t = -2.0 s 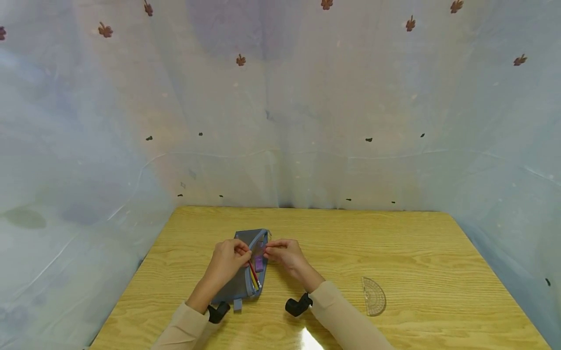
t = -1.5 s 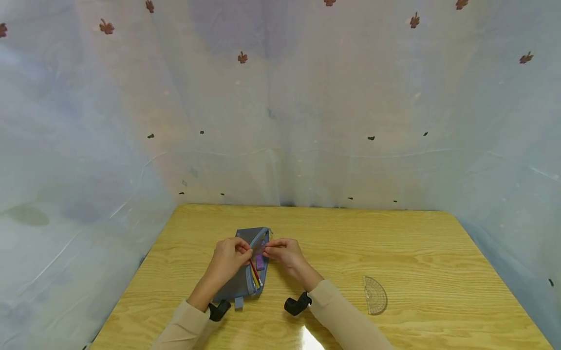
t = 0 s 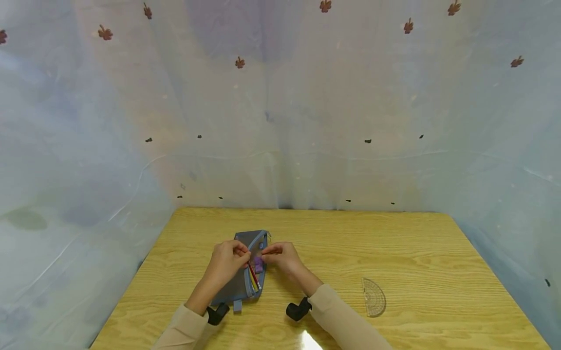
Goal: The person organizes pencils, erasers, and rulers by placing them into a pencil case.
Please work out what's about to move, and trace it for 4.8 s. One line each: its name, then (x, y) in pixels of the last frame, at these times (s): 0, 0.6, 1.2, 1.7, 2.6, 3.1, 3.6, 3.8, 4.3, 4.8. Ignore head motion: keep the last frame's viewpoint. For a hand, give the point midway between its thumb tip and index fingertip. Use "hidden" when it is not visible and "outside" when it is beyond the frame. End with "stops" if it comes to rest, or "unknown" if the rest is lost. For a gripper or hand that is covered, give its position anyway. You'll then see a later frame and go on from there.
right hand: (258, 256) (263, 256) (271, 254) (277, 254) (290, 254) (299, 257) (308, 261) (313, 262) (324, 268) (338, 274)

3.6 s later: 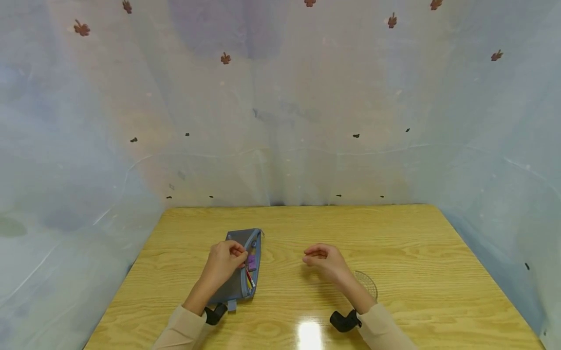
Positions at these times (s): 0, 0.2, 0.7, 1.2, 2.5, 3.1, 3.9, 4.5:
right hand: (301, 257) (305, 258) (316, 264) (330, 269) (362, 283) (367, 288) (368, 292) (366, 293)

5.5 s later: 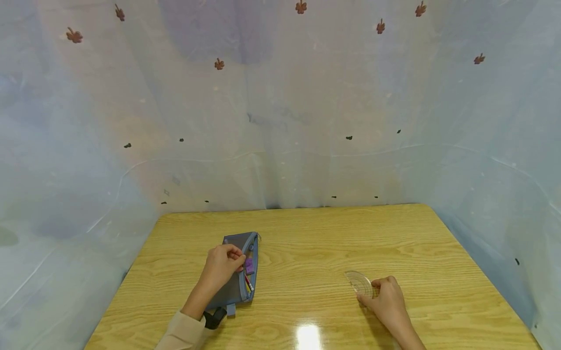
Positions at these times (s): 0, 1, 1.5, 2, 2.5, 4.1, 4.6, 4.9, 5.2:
clear plastic protractor: (360, 286) (357, 284) (357, 284) (356, 285) (353, 285) (343, 287) (336, 284) (332, 283) (329, 281)
right hand: (363, 294) (359, 291) (359, 291) (360, 291) (359, 291) (354, 284) (348, 282) (344, 280) (341, 279)

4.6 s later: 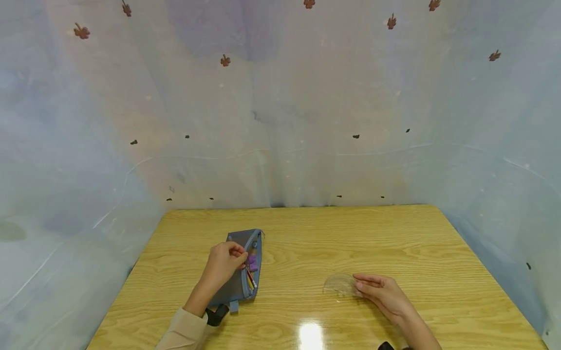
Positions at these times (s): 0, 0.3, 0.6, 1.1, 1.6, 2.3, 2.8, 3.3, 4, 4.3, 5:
clear plastic protractor: (341, 285) (337, 283) (333, 282) (328, 280) (322, 277) (310, 271) (306, 269) (299, 265) (289, 259) (285, 258) (276, 255)
right hand: (353, 283) (349, 281) (346, 280) (340, 278) (333, 274) (322, 268) (318, 266) (311, 262) (300, 257) (297, 256) (287, 252)

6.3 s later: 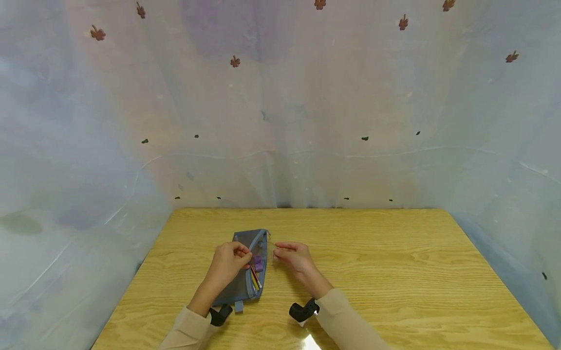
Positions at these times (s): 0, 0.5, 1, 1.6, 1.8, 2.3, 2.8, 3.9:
right hand: (272, 249) (270, 250) (270, 251) (270, 251) (269, 249) (266, 249) (262, 250) (259, 252)

